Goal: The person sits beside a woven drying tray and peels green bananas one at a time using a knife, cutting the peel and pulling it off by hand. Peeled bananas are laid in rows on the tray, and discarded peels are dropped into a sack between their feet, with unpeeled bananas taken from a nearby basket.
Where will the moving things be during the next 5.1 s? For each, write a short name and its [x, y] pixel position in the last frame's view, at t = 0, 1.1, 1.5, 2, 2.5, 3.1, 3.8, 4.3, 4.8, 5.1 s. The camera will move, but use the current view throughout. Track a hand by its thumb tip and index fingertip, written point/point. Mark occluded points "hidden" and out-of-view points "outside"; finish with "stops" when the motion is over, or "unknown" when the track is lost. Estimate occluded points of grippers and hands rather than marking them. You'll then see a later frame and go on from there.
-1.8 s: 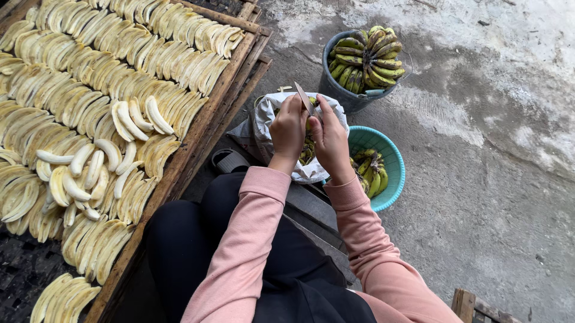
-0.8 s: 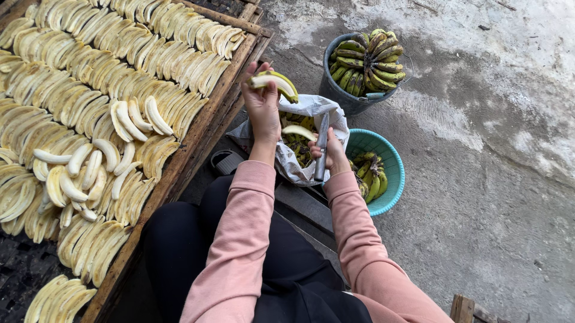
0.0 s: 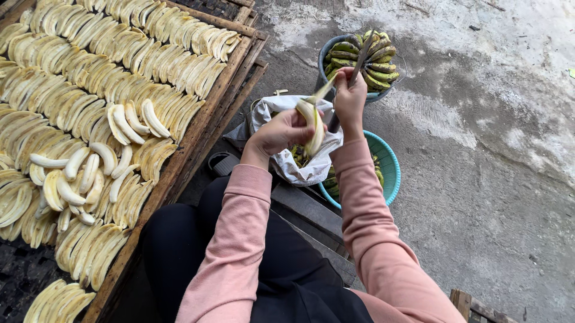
kitchen knife: [352, 79] [325, 118] [333, 101] [323, 113] [321, 96] [323, 124] [280, 138] [288, 120] [326, 97] [346, 85]
small banana: [314, 124] [287, 101] [293, 94] [283, 88] [292, 106] [278, 115] [264, 107] [278, 111] [285, 117] [275, 119]
left hand: [312, 128]/[322, 116] [281, 90]/[288, 88] [312, 107]/[307, 97] [285, 87]/[290, 79] [276, 98]/[297, 113] [265, 89]/[270, 87] [240, 87]/[255, 80] [255, 89]/[269, 88] [264, 94]/[285, 87] [273, 92]/[278, 91]
right hand: [337, 70]/[335, 72] [307, 112]/[309, 101] [320, 95]/[315, 100] [311, 106]/[313, 104] [300, 99]/[298, 99] [313, 107]/[323, 91] [285, 148]/[281, 122] [289, 134]/[286, 109] [290, 120]/[286, 94] [345, 104]/[360, 79]

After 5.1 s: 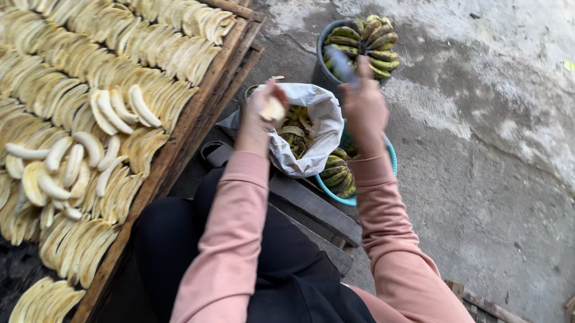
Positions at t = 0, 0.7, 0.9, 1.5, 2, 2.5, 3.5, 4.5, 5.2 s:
kitchen knife: [346, 74] [373, 167] [374, 164] [409, 133] [363, 115] [299, 89] [319, 87] [326, 84] [331, 99]
small banana: [272, 108] [118, 103] [72, 102] [118, 108] stops
small banana: hidden hidden [365, 162] [376, 137] [286, 84] [297, 88] [280, 79] [303, 96] [286, 95]
left hand: [270, 78]/[274, 78] [66, 129]/[41, 118] [86, 100]/[63, 87] [289, 111]/[283, 115] [293, 92]/[283, 77] [297, 97]/[296, 75] [286, 84]/[273, 64] [293, 94]/[300, 99] [288, 90]/[291, 87]
right hand: [344, 93]/[361, 67] [359, 173]/[376, 174] [360, 172]/[377, 172] [382, 133]/[388, 135] [324, 112]/[334, 87] [301, 98]/[313, 82] [299, 97]/[302, 87] [312, 80]/[302, 79] [314, 96]/[312, 86]

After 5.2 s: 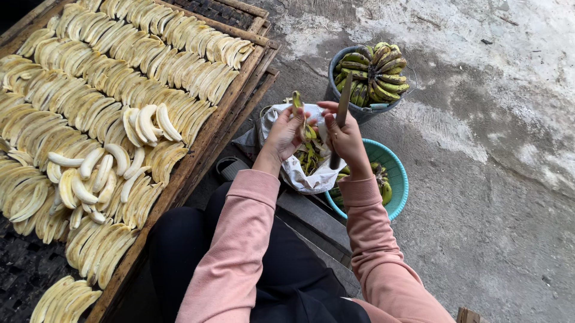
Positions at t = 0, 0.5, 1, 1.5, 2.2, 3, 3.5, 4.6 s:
kitchen knife: [341, 118] [341, 116] [333, 122] [325, 116] [323, 128] [289, 147] [287, 134] [350, 107]
small banana: [298, 115] [306, 119] [298, 118] [298, 115] [268, 116] [277, 121] [284, 122] [253, 114]
left hand: [300, 110]/[303, 107] [308, 113]/[310, 107] [290, 100]/[303, 101] [290, 97]/[299, 94] [247, 99]/[254, 93] [260, 100]/[276, 98] [268, 102]/[282, 101] [254, 97]/[251, 99]
right hand: [324, 116]/[322, 106] [331, 111]/[331, 109] [314, 120]/[318, 104] [308, 121]/[307, 114] [315, 127]/[321, 119] [295, 161]/[295, 134] [294, 150]/[294, 125] [344, 113]/[361, 87]

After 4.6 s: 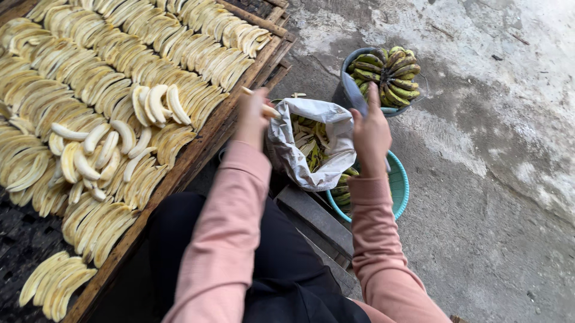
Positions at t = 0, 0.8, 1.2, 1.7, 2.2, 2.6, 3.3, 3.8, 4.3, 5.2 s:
kitchen knife: [361, 108] [381, 187] [394, 189] [358, 174] [353, 150] [334, 113] [328, 145] [341, 120] [355, 117] [354, 100]
small banana: [263, 105] [215, 95] [185, 89] stops
small banana: hidden [376, 193] [381, 183] [309, 109] [320, 105] [328, 113] [310, 90] [314, 103] [334, 122] [321, 131]
left hand: [264, 88]/[262, 90] [192, 74]/[175, 52] [331, 124]/[322, 116] [317, 114]/[309, 109] [318, 111]/[317, 96] [322, 115]/[327, 101] [311, 91]/[306, 73] [317, 103]/[314, 97] [326, 121]/[338, 118] [324, 136]/[327, 110]
right hand: [354, 113]/[375, 89] [378, 194]/[388, 185] [387, 175]/[391, 177] [357, 163]/[350, 158] [354, 154]/[350, 136] [335, 124]/[345, 108] [337, 130]/[321, 135] [326, 121]/[331, 110] [348, 108]/[349, 110] [344, 99]/[340, 105]

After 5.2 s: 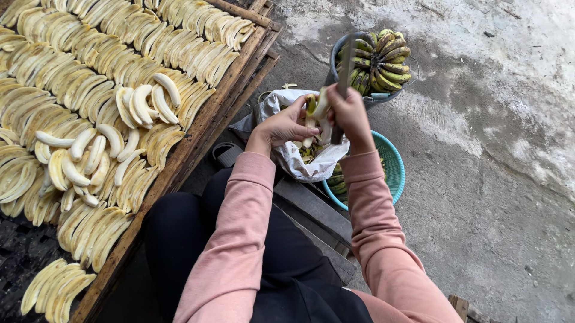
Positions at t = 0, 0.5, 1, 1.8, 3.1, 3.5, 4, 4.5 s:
kitchen knife: [343, 88] [322, 134] [286, 131] hidden [382, 166] [380, 171] [348, 144] [351, 94]
small banana: [311, 121] [283, 104] [274, 99] [289, 106] [151, 96] stops
small banana: hidden hidden hidden hidden hidden [372, 189] [324, 116] [336, 106]
left hand: [316, 127]/[318, 100] [268, 77]/[277, 73] [253, 79]/[266, 76] [272, 82]/[287, 83] [253, 70]/[243, 46] [320, 112]/[317, 97] [320, 117]/[327, 117] [332, 118]/[330, 98]
right hand: [333, 87]/[329, 94] [327, 125]/[325, 105] [292, 140]/[289, 116] [296, 118]/[293, 96] [370, 180]/[389, 167] [373, 174]/[381, 178] [325, 150]/[329, 139] [329, 106]/[337, 95]

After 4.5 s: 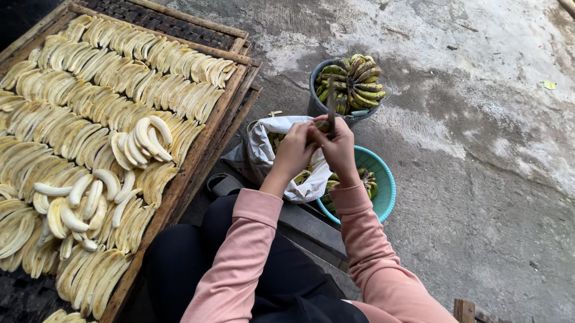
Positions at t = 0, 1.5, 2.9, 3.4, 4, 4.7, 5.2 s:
kitchen knife: [332, 115] [319, 134] [318, 106] [334, 121] [296, 131] [309, 113] [326, 107]
small banana: [320, 127] [271, 114] [300, 121] [279, 122] [279, 125] [287, 129] [295, 137]
left hand: [318, 139]/[314, 120] [271, 112]/[263, 105] [302, 124]/[298, 122] [266, 114]/[277, 109] [258, 119]/[270, 113] [281, 117]/[293, 123] [293, 133]/[299, 114]
right hand: [313, 128]/[319, 117] [307, 136]/[311, 126] [307, 112]/[306, 115] [317, 121]/[317, 117] [299, 130]/[300, 125] [300, 120]/[300, 120] [314, 110]/[310, 114]

